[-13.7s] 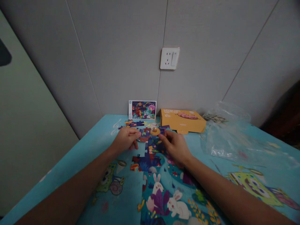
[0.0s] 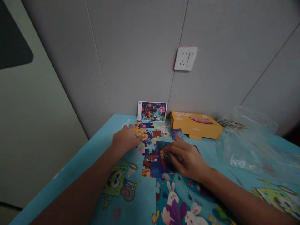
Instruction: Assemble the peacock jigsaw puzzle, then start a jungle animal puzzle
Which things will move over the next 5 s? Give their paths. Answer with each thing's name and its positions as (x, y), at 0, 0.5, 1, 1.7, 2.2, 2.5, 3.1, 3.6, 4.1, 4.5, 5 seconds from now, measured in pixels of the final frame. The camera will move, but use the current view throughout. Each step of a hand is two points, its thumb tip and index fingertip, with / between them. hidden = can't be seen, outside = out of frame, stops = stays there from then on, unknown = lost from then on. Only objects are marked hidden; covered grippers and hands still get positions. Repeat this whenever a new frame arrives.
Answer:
yellow flower puzzle piece: (134, 139) (133, 135) (132, 131) (155, 186) (151, 218) (151, 218) (151, 217) (150, 218) (150, 220) (147, 219) (147, 218)
dark purple and red puzzle piece: (150, 154) (150, 154) (150, 154) (153, 154) (152, 146) stops
left hand: (141, 135)/(133, 130) (139, 143)/(131, 137) (139, 138)/(135, 133) (156, 162)/(158, 153) (153, 148)/(154, 144) stops
right hand: (171, 154)/(164, 153) (171, 164)/(164, 164) (172, 160)/(166, 161) (161, 183)/(162, 195) (155, 203)/(155, 215) (151, 206)/(162, 213) (155, 206)/(154, 205) outside/(142, 213) outside/(144, 222) outside/(150, 221) (166, 224)/outside

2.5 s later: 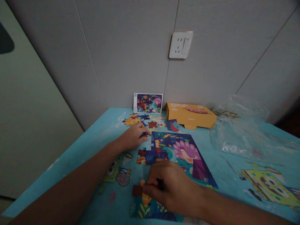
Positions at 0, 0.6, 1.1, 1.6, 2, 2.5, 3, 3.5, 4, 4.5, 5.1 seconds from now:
left hand: (147, 138)/(150, 135) (148, 137)/(150, 135) (148, 138)/(150, 134) (148, 138)/(150, 135) (148, 138)/(150, 135) (148, 138)/(150, 135) (148, 138)/(150, 135) (148, 138)/(150, 135) (148, 138)/(150, 135) (148, 138)/(150, 135) (150, 187)/(141, 177)
right hand: (145, 189)/(155, 194) (148, 189)/(148, 188) outside/(135, 195) outside/(138, 203) (147, 208)/(143, 202) (159, 204)/(145, 209) (164, 197)/(141, 195) (160, 205)/(142, 208) (165, 209)/(146, 219) (167, 204)/(148, 219) (168, 176)/(163, 187)

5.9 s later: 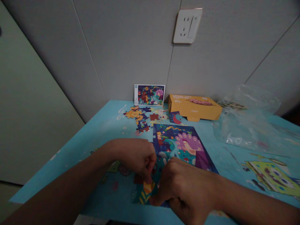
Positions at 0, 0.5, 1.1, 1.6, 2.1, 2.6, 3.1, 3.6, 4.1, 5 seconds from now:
dark purple and red puzzle piece: (143, 128) (143, 128) (143, 128) (143, 128) (145, 124) (144, 125) (144, 124) (153, 132) (140, 132) (146, 138)
left hand: (147, 184)/(145, 178) (147, 187)/(148, 172) (145, 178)/(146, 169) (145, 126)/(143, 125) (147, 127)/(141, 125) (146, 131)/(141, 127) (147, 130)/(143, 126) (158, 137)/(152, 135) (141, 130)/(142, 132) (149, 139)/(149, 133)
right hand: (175, 206)/(161, 213) (176, 203)/(156, 213) (161, 185)/(152, 192) (168, 156)/(154, 160) (171, 179)/(152, 183) (171, 178)/(152, 181) (171, 160)/(156, 167) (163, 142)/(167, 150) (162, 142)/(171, 154) (161, 145)/(167, 154)

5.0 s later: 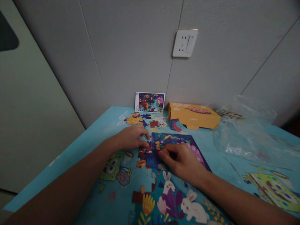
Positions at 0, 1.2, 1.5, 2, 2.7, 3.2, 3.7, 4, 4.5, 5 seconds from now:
dark purple and red puzzle piece: (146, 146) (147, 146) (147, 145) (145, 140) (141, 127) (140, 127) (140, 127) (142, 135) (137, 152) (135, 155)
left hand: (149, 147)/(148, 141) (147, 149)/(147, 141) (149, 150)/(147, 143) (147, 145)/(148, 143) (142, 129)/(143, 129) (138, 126)/(138, 127) (140, 125)/(138, 130) (144, 130)/(139, 135) (146, 149)/(145, 150) (138, 158)/(140, 152)
right hand: (161, 153)/(166, 162) (158, 164)/(147, 159) (158, 164)/(147, 158) (158, 165)/(147, 157) (157, 181)/(149, 152) (156, 178)/(151, 150) (159, 181)/(152, 151) (158, 174)/(153, 152) (158, 166)/(153, 152) (158, 166)/(152, 151)

